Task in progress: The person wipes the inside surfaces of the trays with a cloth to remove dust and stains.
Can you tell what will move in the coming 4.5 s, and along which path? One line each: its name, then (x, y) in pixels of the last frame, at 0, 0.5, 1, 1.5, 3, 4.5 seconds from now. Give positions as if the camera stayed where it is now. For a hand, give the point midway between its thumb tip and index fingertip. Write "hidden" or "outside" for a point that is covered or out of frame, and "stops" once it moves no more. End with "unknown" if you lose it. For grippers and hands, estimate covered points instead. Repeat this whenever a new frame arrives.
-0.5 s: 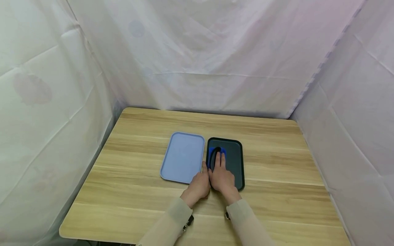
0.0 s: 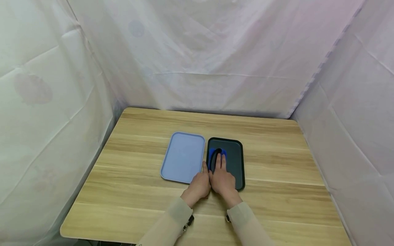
blue scrubber with black handle: (217, 159) (219, 160) (225, 161) (230, 163) (232, 157) (255, 149)
right hand: (214, 163) (217, 164) (223, 165) (228, 166) (231, 161) (255, 151)

